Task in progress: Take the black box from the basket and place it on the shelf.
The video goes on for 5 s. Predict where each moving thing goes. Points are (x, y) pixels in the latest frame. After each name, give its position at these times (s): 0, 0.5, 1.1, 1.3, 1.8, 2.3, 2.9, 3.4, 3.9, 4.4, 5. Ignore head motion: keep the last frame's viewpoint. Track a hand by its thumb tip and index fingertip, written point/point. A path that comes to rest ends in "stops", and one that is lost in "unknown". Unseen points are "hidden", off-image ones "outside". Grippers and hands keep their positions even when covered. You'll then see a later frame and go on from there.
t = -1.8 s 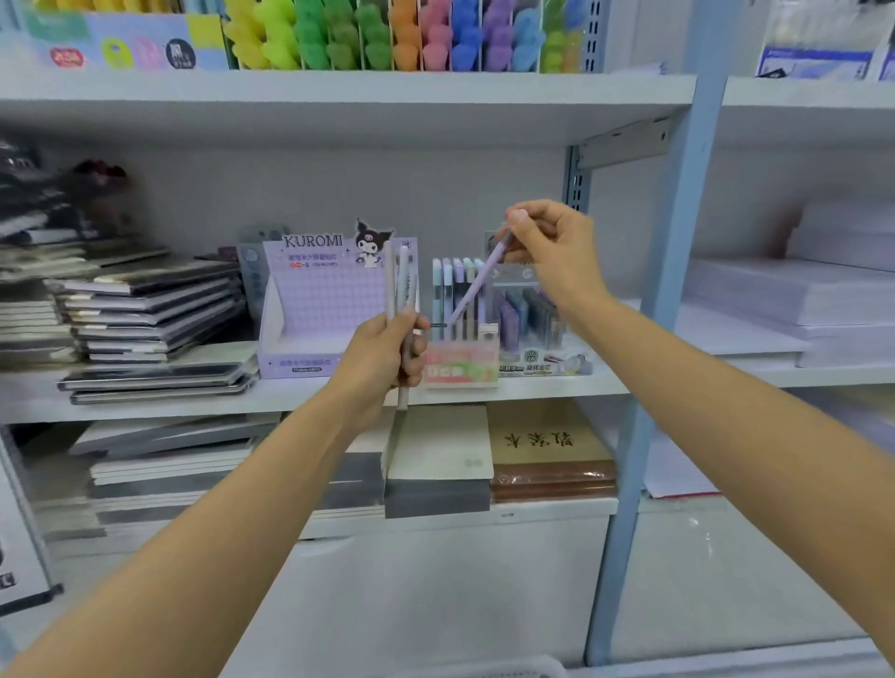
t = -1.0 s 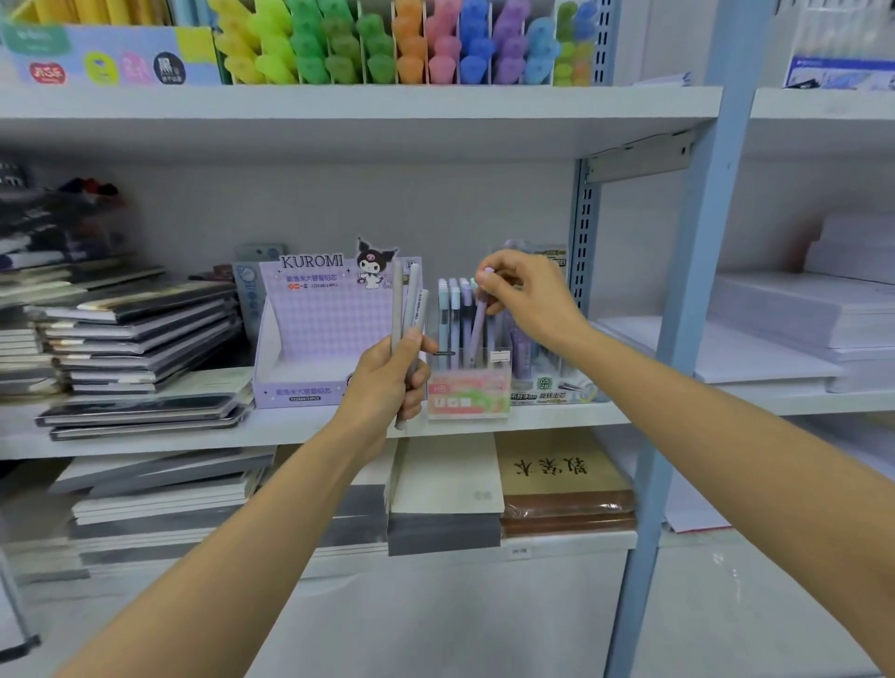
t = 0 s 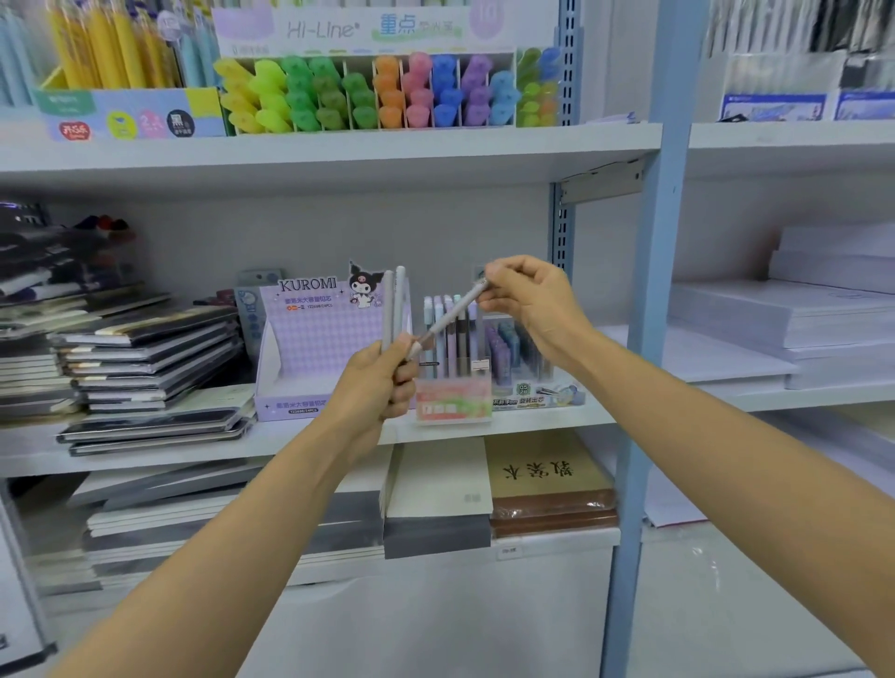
gray pen: (450, 315) (421, 338) (474, 307) (485, 314) (466, 342) hidden hidden hidden hidden hidden hidden
light gray pen: (399, 315) (352, 298) (414, 288) (417, 296) (422, 315) (441, 338) (415, 336) (462, 360) (482, 328) (479, 328) (480, 337)
gray pen: (387, 317) (342, 305) (402, 288) (398, 299) (402, 320) (423, 333) (357, 323) (423, 313) (406, 320) (409, 330) (422, 332)
left hand: (410, 334)/(430, 348) (399, 312)/(403, 324) (415, 314)/(421, 323) (414, 320)/(430, 331) (414, 338)/(432, 345) (430, 348)/(447, 361) (402, 328)/(404, 337) (445, 333)/(441, 345) (402, 342)/(411, 348) (405, 351)/(413, 355) (413, 355)/(417, 358)
right hand: (487, 276)/(484, 276) (457, 379)/(456, 386) (493, 242)/(486, 249) (507, 257)/(505, 263) (468, 305)/(471, 297) (450, 292)/(446, 295) (464, 369)/(467, 367) (460, 292)/(452, 294) (494, 280)/(491, 285) (483, 285)/(481, 289) (472, 298)/(471, 300)

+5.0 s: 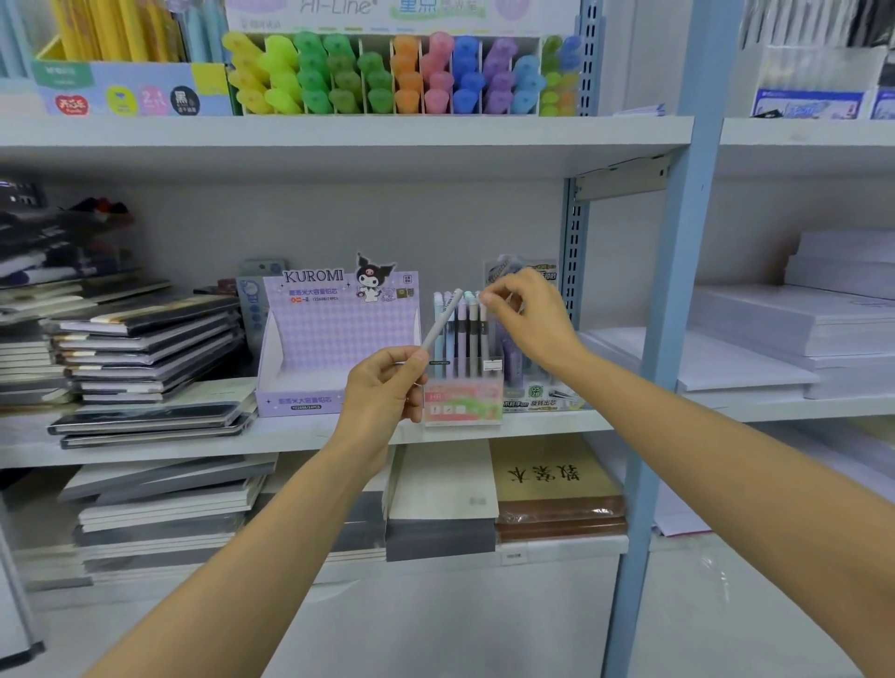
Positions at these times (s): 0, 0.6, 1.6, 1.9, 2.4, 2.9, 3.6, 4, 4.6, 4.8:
gray pen: (435, 330) (435, 334) (471, 297) (444, 337) (441, 340) (436, 336) (436, 336) hidden hidden hidden
left hand: (424, 353)/(428, 356) (419, 321)/(430, 320) (431, 416)/(430, 353) (435, 416)/(432, 352) (432, 416)/(434, 354) (433, 420)/(434, 352) (407, 461)/(413, 423) outside outside outside
right hand: (486, 295)/(484, 298) (474, 351)/(464, 352) (504, 256)/(501, 256) (458, 297)/(456, 300) (445, 307)/(443, 306) (440, 369)/(447, 318) (436, 409)/(431, 382) outside outside outside

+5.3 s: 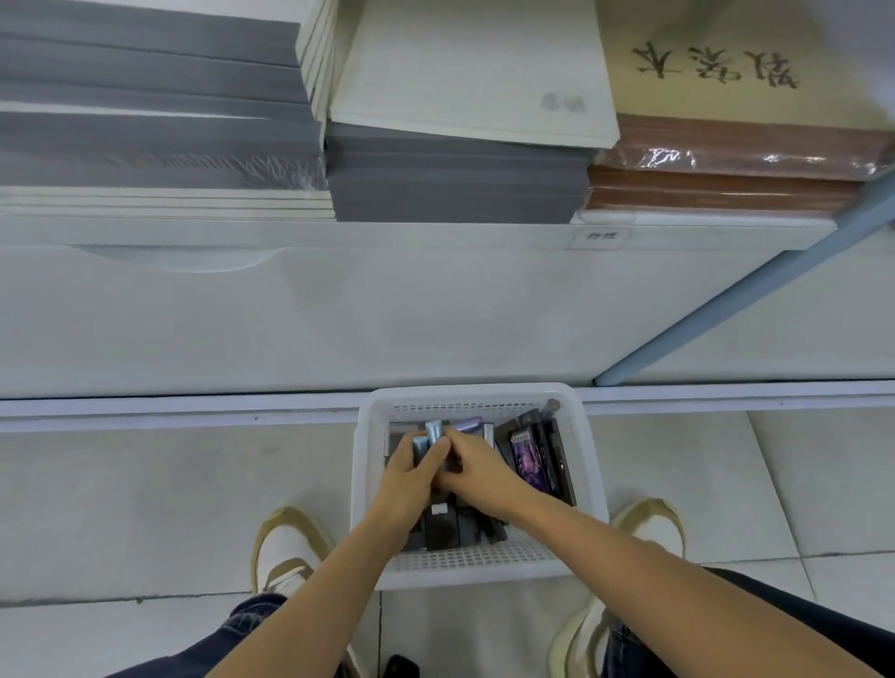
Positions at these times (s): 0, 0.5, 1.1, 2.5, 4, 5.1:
purple lead refill tube: (466, 425) (466, 425) hidden (452, 366) hidden hidden
silver lead refill tube: (489, 438) (489, 448) (449, 448) (399, 331) hidden hidden
blue lead refill tube: (435, 436) (417, 458) (423, 458) (369, 362) hidden hidden
blue lead refill tube: (421, 449) (400, 458) (412, 462) (382, 359) hidden hidden
left hand: (443, 437)/(446, 433) (421, 443)/(426, 453) (437, 439)/(439, 450) (438, 341)/(411, 357) unknown
right hand: (425, 469)/(417, 448) (490, 415)/(498, 419) (451, 428)/(448, 416) (470, 360)/(480, 372) unknown

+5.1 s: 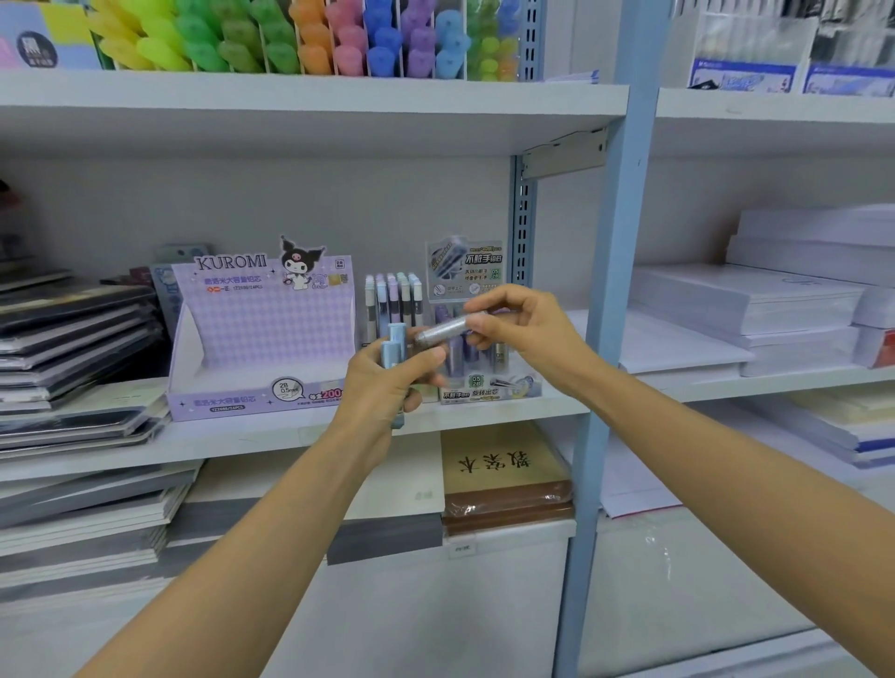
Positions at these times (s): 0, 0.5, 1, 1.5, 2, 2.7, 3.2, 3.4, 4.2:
silver lead refill tube: (442, 331) (470, 354) (502, 333) (489, 344) hidden hidden hidden hidden hidden
blue lead refill tube: (399, 345) (429, 343) (440, 356) (427, 354) (440, 357) (471, 381) (487, 326) (484, 343) (475, 349)
blue lead refill tube: (392, 369) (418, 362) (423, 381) (411, 375) (398, 375) (413, 376) (429, 387) (415, 382) (432, 368)
left hand: (443, 350)/(432, 340) (463, 342)/(456, 343) (452, 344)/(463, 338) (443, 366)/(437, 367) (446, 365)/(445, 355) (470, 369)/(464, 357) (415, 346)/(442, 364) (417, 348)/(437, 364) (439, 377)/(451, 371)
right hand: (471, 325)/(466, 313) (468, 326)/(463, 311) (509, 311)/(506, 299) (474, 330)/(470, 322) (466, 316)/(453, 303) (466, 344)/(455, 329) (497, 301)/(491, 289) (487, 319)/(480, 307) (473, 318)/(466, 311)

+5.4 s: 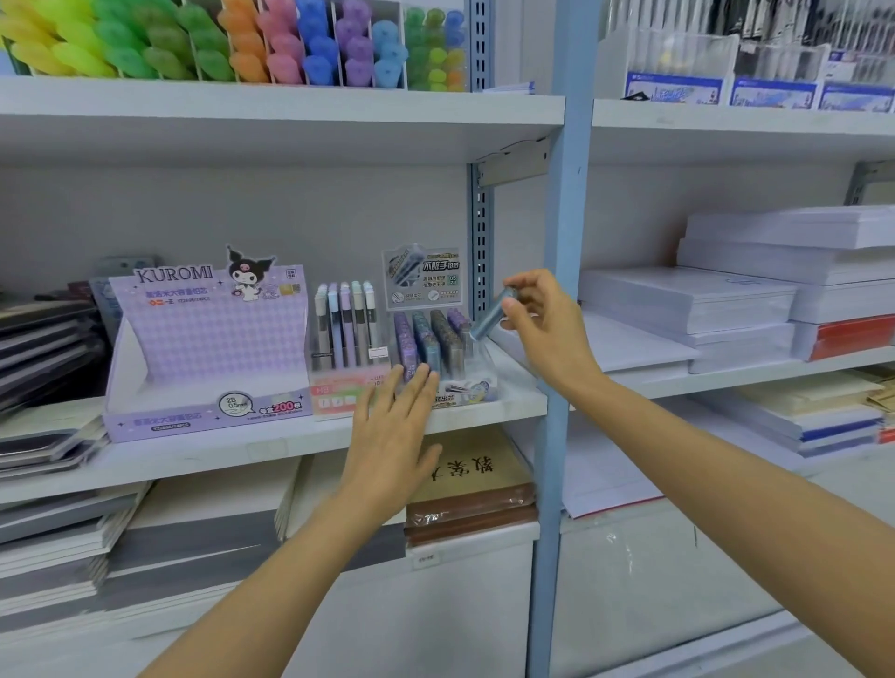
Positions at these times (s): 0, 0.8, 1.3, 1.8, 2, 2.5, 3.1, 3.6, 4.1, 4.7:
blue lead refill tube: (491, 316) (471, 344) (465, 350) hidden hidden hidden hidden hidden hidden hidden
gray lead refill tube: hidden hidden hidden hidden outside outside outside outside outside (450, 422)
black box with orange label: hidden hidden hidden outside outside outside outside outside outside (382, 536)
flat black box: hidden hidden hidden hidden hidden hidden hidden hidden outside (358, 521)
flat black box: hidden hidden hidden hidden hidden hidden hidden outside outside (345, 507)
left hand: (444, 432)/(434, 362) (438, 447)/(431, 374) (426, 461)/(429, 406) outside outside outside outside outside outside (405, 497)/(393, 488)
right hand: (508, 299)/(506, 287) (472, 329)/(471, 317) (478, 410)/(470, 400) outside outside outside outside outside (421, 664)/(419, 654) (464, 398)/(453, 379)

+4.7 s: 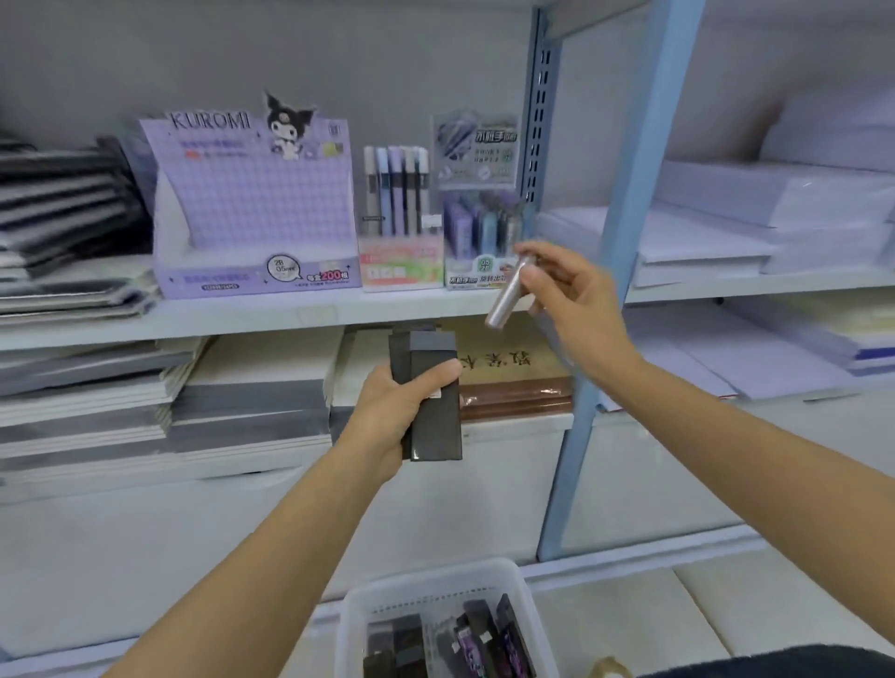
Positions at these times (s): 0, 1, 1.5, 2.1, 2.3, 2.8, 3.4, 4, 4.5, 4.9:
gray lead refill tube: (509, 294) (531, 231) hidden hidden hidden hidden hidden hidden hidden hidden
black box with orange label: (438, 396) (417, 308) (352, 260) (192, 207) (179, 199) (186, 139) (184, 196) (175, 207) (165, 209) (165, 209)
flat black box: (410, 384) (386, 294) (330, 250) (157, 248) (150, 253) (97, 266) (104, 251) (104, 251) (137, 239) (136, 194)
flat black box: (397, 370) (373, 279) (310, 232) (124, 228) (118, 234) (67, 259) (56, 234) (52, 235) (78, 219) (68, 231)
left hand: (458, 365)/(443, 359) (441, 269)/(423, 265) (382, 228)/(363, 217) (179, 197)/(189, 207) (175, 204)/(184, 214) (103, 203)/(119, 225) (91, 218)/(105, 218) (95, 217)/(114, 219) (134, 207)/(140, 208) (102, 180)/(121, 203)
right hand: (525, 270)/(516, 248) (529, 220)/(531, 210) (349, 207)/(350, 204) (226, 166)/(203, 149) (195, 166)/(168, 141) (222, 106)/(220, 109) (190, 168)/(195, 174) (186, 184)/(178, 169) (140, 170)/(133, 158) (187, 194)/(163, 161)

